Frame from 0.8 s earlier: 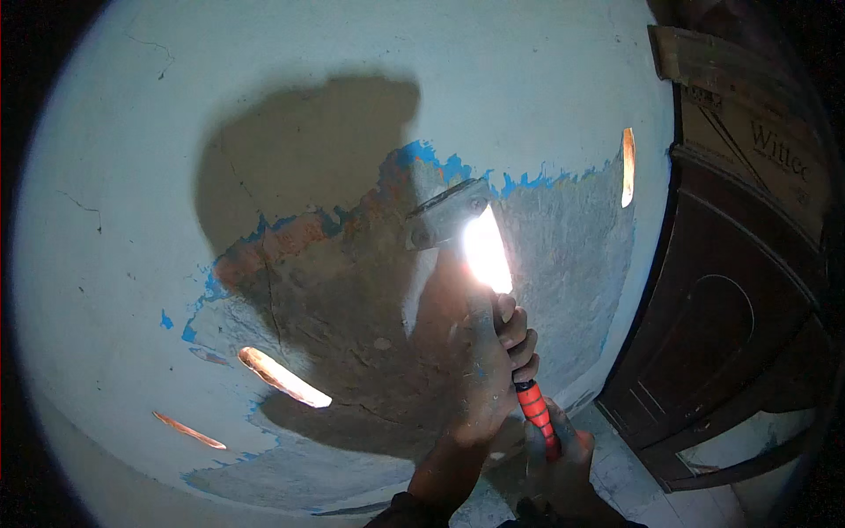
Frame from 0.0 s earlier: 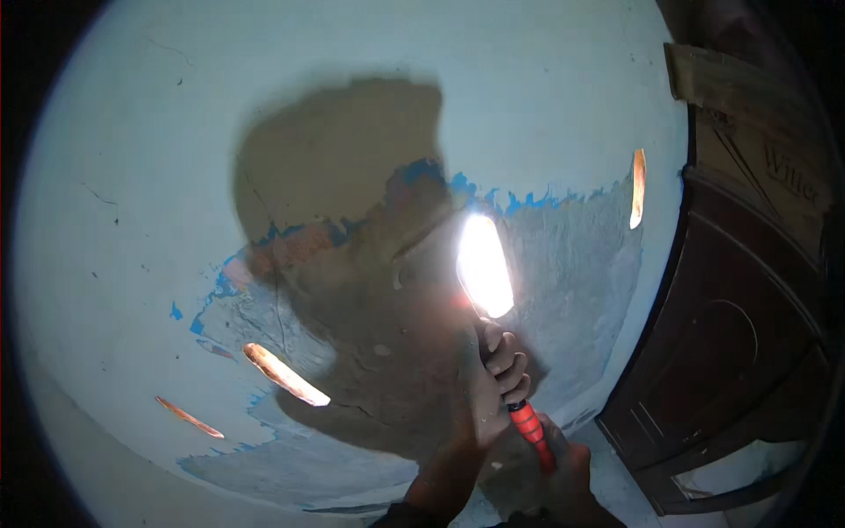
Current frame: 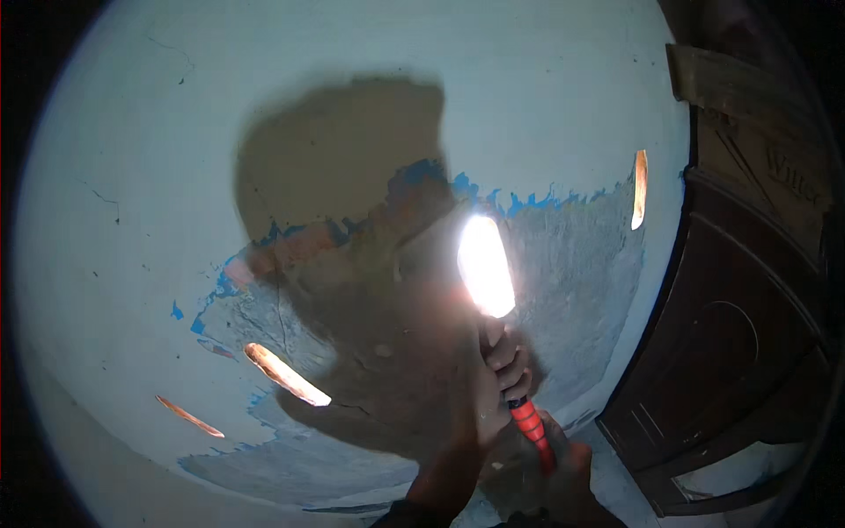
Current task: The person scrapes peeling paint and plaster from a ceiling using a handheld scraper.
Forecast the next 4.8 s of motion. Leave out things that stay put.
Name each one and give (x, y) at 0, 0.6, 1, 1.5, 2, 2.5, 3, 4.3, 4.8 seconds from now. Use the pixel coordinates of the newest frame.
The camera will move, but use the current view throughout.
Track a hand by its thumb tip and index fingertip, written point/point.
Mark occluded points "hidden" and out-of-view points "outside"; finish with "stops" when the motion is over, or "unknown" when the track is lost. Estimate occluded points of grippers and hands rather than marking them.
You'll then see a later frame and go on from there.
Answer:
paint scraper with red and black handle: (495, 325) (503, 326) (498, 290) (463, 419) (463, 444) (441, 464) (454, 471) (449, 458) (403, 457)
left hand: (482, 303)/(495, 334) (486, 304)/(509, 340) (494, 288)/(505, 312) (472, 410)/(476, 432) (464, 433)/(469, 445) (441, 456)/(444, 466) (443, 463)/(451, 470) (437, 456)/(450, 463) (390, 474)/(411, 474)
right hand: (522, 444)/(535, 413) (537, 446)/(549, 415) (534, 421)/(545, 394) (499, 479)/(508, 484) (492, 478)/(500, 476) (469, 494)/(478, 492) (476, 508)/(478, 498) (462, 506)/(467, 502) (436, 506)/(441, 502)

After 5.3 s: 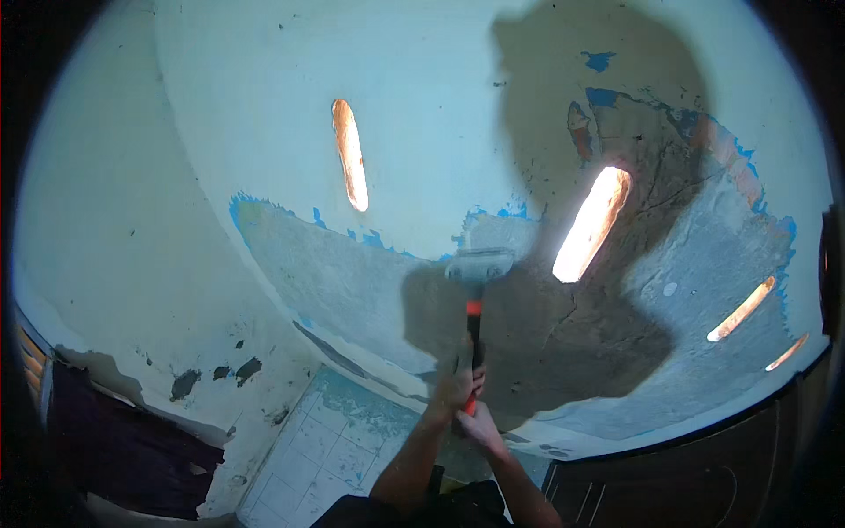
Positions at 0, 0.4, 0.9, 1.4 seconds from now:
paint scraper with red and black handle: (474, 325) (458, 333) (435, 325) (473, 382)
left hand: (465, 340)/(480, 362) (452, 344)/(466, 366) (431, 336)/(447, 355) (478, 386)/(482, 406)
right hand: (451, 410)/(453, 418) (445, 406)/(445, 415) (442, 396)/(447, 403) (455, 434)/(455, 433)

